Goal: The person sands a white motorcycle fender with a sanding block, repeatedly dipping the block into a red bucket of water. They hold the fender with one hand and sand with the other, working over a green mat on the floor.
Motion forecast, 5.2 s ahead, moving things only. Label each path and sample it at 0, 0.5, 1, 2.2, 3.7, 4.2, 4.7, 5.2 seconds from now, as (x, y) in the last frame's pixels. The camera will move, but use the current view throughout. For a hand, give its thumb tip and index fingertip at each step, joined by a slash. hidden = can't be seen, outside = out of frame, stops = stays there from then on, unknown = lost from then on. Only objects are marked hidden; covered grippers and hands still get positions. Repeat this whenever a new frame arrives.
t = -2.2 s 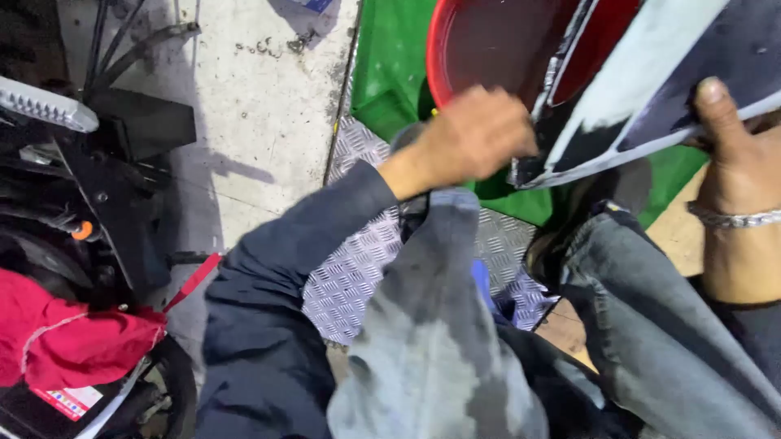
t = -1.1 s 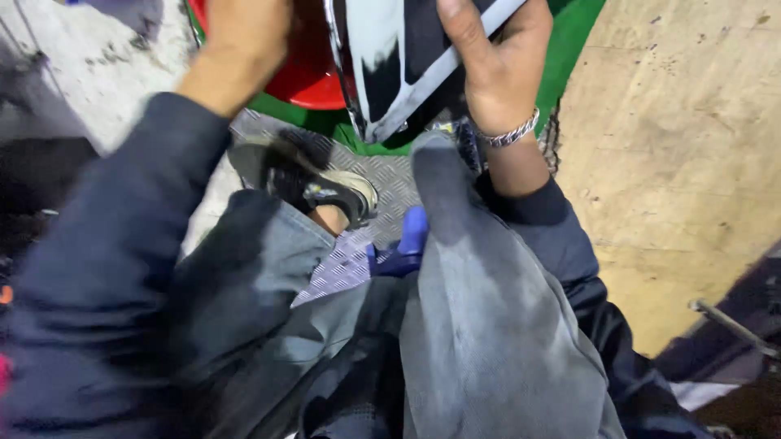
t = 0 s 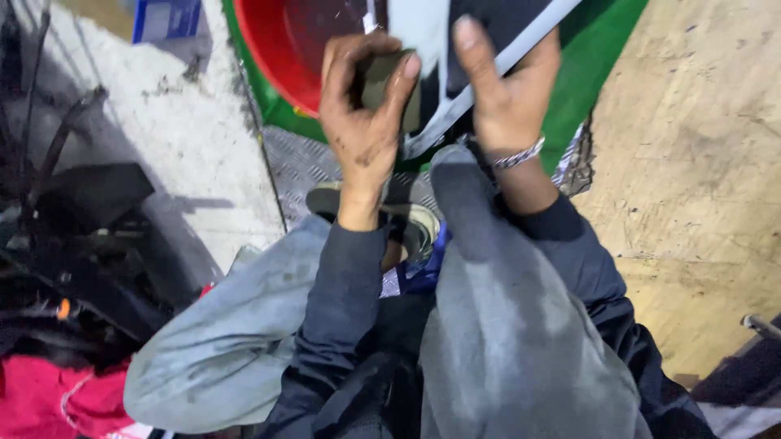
white and black motorcycle fender: (456, 37) (451, 37) (454, 18) (459, 15) (464, 10) stops
olive-brown sanding block: (388, 85) (378, 98) (373, 111) (398, 137) (389, 108) (393, 122) (396, 132) (396, 130)
left hand: (416, 63)/(394, 49) (412, 84)/(350, 47) (401, 96)/(375, 91) (407, 110)/(386, 115) (402, 90)/(377, 93) (405, 100)/(381, 102) (405, 107)/(380, 109) (408, 104)/(382, 110)

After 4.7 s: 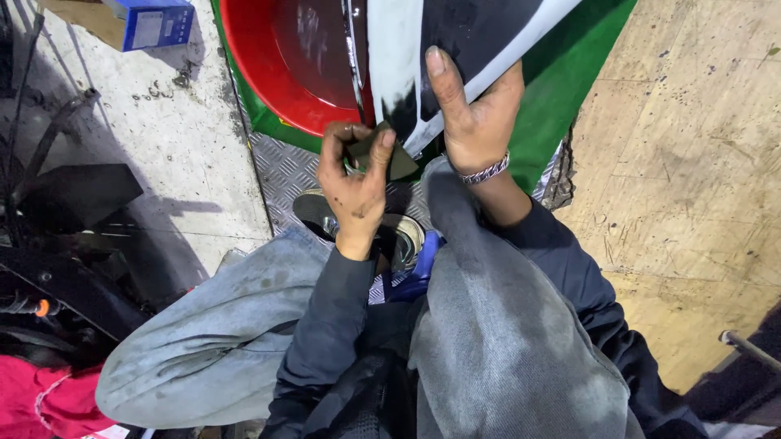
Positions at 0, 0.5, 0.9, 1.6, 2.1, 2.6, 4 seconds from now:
olive-brown sanding block: (381, 154) (380, 152) (382, 153) (378, 127) (382, 138) stops
left hand: (389, 130)/(366, 132) (391, 129)/(368, 133) (390, 130)/(365, 133) (387, 107)/(361, 113) (387, 116)/(363, 120) (393, 112)/(366, 116) (394, 110)/(367, 114)

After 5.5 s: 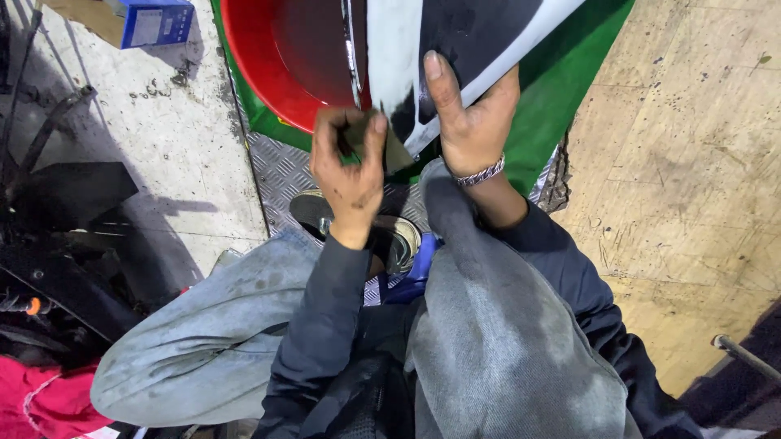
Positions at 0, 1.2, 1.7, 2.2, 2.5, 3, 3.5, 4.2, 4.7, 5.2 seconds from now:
olive-brown sanding block: (378, 143) (383, 158) (384, 157) (384, 151) (376, 121) (384, 141) (382, 138) (381, 118) stops
left hand: (382, 122)/(362, 123) (385, 132)/(366, 139) (384, 131)/(366, 138) (382, 128)/(365, 132) (378, 93)/(360, 103) (385, 115)/(365, 122) (384, 108)/(364, 115) (381, 92)/(361, 102) (382, 90)/(362, 97) (386, 87)/(367, 95)

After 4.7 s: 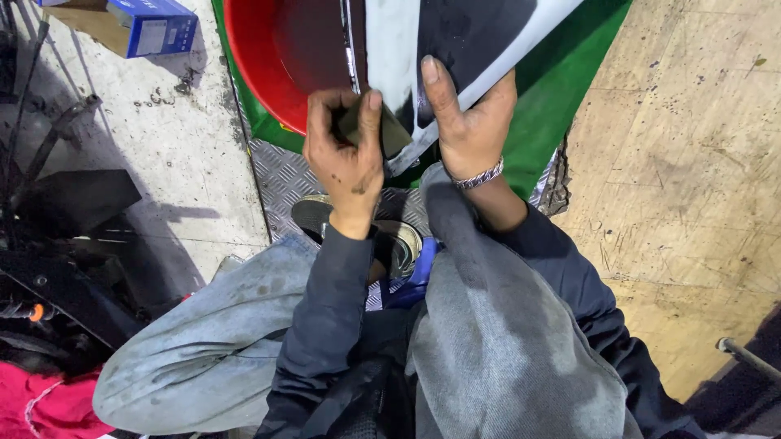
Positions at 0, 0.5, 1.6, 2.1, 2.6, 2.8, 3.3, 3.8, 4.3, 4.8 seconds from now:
olive-brown sanding block: (376, 124) (378, 122) (316, 38) (282, 27) (281, 50) (364, 87) (368, 109) (372, 117) (368, 105) (372, 127)
left hand: (378, 100)/(358, 107) (382, 97)/(363, 105) (326, 47)/(312, 17) (309, 9)/outside (312, 34)/(299, 16) (381, 82)/(362, 59) (377, 87)/(356, 64) (396, 124)/(365, 88) (391, 109)/(353, 77) (393, 129)/(356, 104)

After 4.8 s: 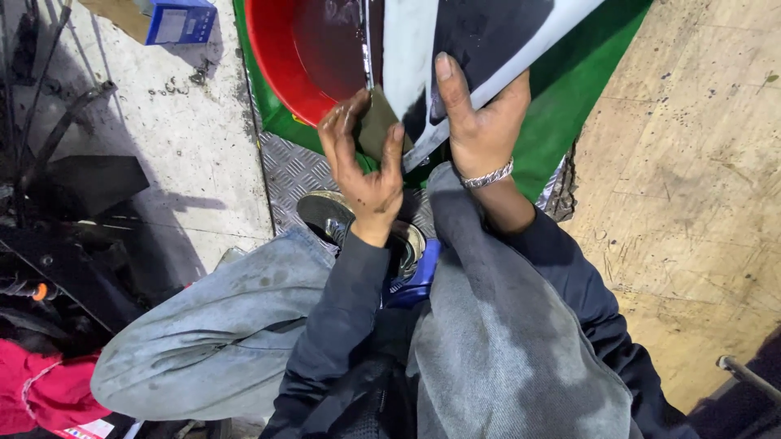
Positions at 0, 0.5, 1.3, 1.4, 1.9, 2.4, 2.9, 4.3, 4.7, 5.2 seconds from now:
olive-brown sanding block: (379, 126) (382, 140) (379, 116) (385, 139) (384, 140) (378, 89) (382, 86) (389, 84) (389, 78) (385, 105)
left hand: (400, 128)/(365, 102) (403, 138)/(369, 111) (403, 119)/(366, 87) (404, 138)/(368, 109) (404, 136)/(366, 105) (401, 95)/(361, 54) (408, 94)/(364, 52) (420, 102)/(375, 44) (422, 97)/(372, 42) (417, 117)/(362, 72)

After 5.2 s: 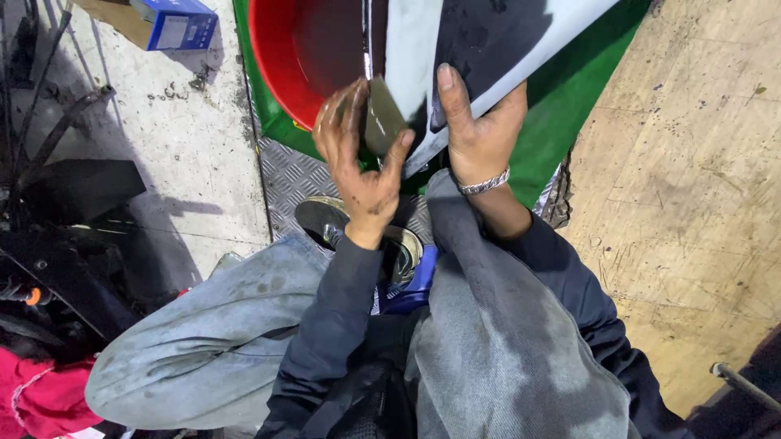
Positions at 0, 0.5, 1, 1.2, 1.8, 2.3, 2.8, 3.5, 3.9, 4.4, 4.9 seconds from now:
olive-brown sanding block: (384, 118) (384, 124) (391, 118) (396, 80) (393, 82) (388, 96) (389, 109) (385, 67) (384, 106) (382, 114) (380, 116)
left hand: (415, 130)/(363, 87) (417, 137)/(366, 93) (426, 138)/(370, 82) (435, 103)/(379, 48) (433, 107)/(377, 47) (426, 118)/(371, 58) (422, 126)/(369, 70) (422, 90)/(361, 33) (419, 123)/(364, 68) (418, 129)/(362, 75) (415, 128)/(360, 78)

